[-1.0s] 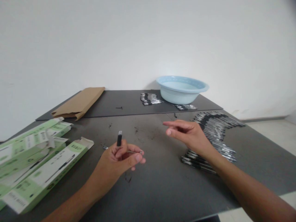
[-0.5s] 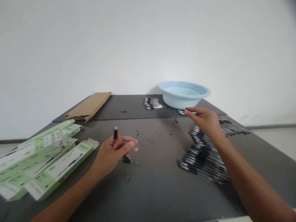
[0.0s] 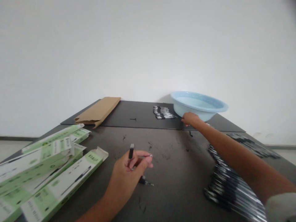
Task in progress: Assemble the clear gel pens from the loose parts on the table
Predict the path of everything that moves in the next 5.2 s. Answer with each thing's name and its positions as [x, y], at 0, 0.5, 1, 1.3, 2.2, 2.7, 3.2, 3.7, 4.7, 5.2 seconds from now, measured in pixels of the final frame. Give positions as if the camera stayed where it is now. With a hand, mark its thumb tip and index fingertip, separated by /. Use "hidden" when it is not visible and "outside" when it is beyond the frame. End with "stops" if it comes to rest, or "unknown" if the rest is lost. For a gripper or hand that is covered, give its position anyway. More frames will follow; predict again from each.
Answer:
clear pen barrel with black grip: [131, 154] [132, 156] [137, 162] [150, 178] [168, 209] [170, 214] [171, 211] [149, 174] [174, 212] [174, 214]
black ink refill: hidden hidden [192, 123] [190, 158] [242, 180] [224, 180] [203, 190] [150, 158] hidden hidden
silver cone pen tip: [151, 156] [151, 158] [159, 168] [175, 194] outside outside outside [178, 195] [191, 193] [189, 198]
left hand: [148, 157]/[132, 169] [150, 160]/[148, 162] [158, 170]/[143, 182] [175, 195]/[166, 200] outside outside outside [179, 198]/[151, 201] [175, 209]/outside [171, 214]/outside
right hand: [181, 122]/[182, 119] [180, 120]/[182, 117] [191, 127]/[194, 130] [193, 169]/[179, 146] [244, 182]/[231, 195] [220, 180]/[217, 198] [198, 202]/outside [186, 218]/[175, 190] [193, 195]/[187, 188] [191, 201]/[185, 193]

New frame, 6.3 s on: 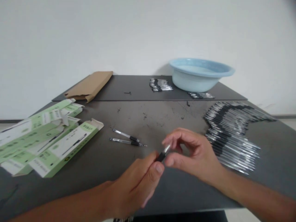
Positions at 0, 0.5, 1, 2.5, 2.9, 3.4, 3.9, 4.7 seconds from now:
clear pen barrel with black grip: [160, 158] [158, 157] [158, 156] [154, 152] [155, 151] [158, 149] [157, 150] [159, 160]
silver cone pen tip: [167, 149] [163, 146] [163, 147] [160, 143] [161, 144] [163, 141] [163, 143] [167, 152]
left hand: [164, 166]/[162, 182] [164, 168]/[169, 166] [165, 170]/[172, 162] unknown
right hand: [162, 165]/[162, 148] [160, 155]/[153, 140] [158, 161]/[157, 141] [156, 147]/[149, 148] [158, 147]/[148, 145] [159, 145]/[151, 142] [160, 147]/[153, 145] [168, 157]/[160, 132]

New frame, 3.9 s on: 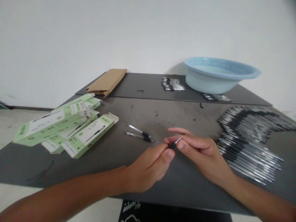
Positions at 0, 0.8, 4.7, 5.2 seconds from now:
clear pen barrel with black grip: [172, 147] [173, 155] hidden hidden
silver cone pen tip: [178, 141] [181, 149] hidden hidden
left hand: [175, 151]/[171, 167] [175, 160]/[176, 170] unknown
right hand: [176, 144]/[168, 141] [184, 153]/[178, 130] unknown

